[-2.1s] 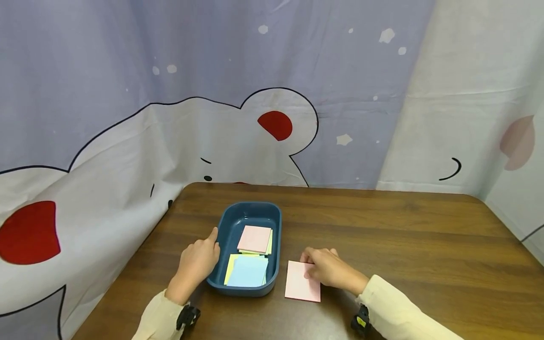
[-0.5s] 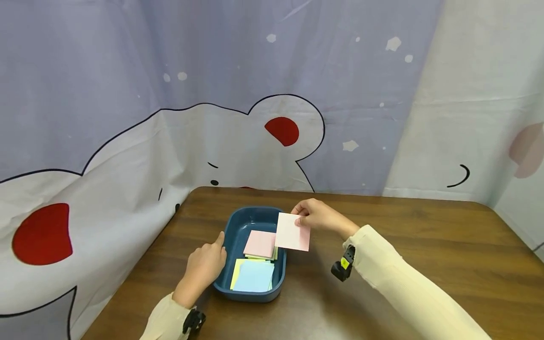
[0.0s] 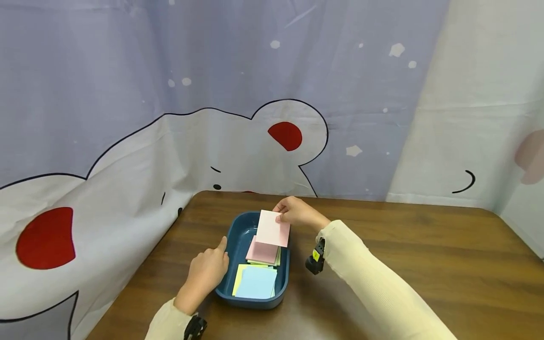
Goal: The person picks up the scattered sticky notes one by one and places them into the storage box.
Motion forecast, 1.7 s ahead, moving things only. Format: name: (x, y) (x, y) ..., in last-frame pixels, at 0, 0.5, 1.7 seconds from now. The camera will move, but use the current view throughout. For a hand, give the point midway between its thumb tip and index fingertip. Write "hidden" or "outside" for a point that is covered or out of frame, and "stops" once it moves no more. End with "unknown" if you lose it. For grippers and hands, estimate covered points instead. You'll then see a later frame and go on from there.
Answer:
pink sticky note pad: (273, 229) (263, 231) (262, 248)
right hand: (275, 217) (264, 220) (264, 236)

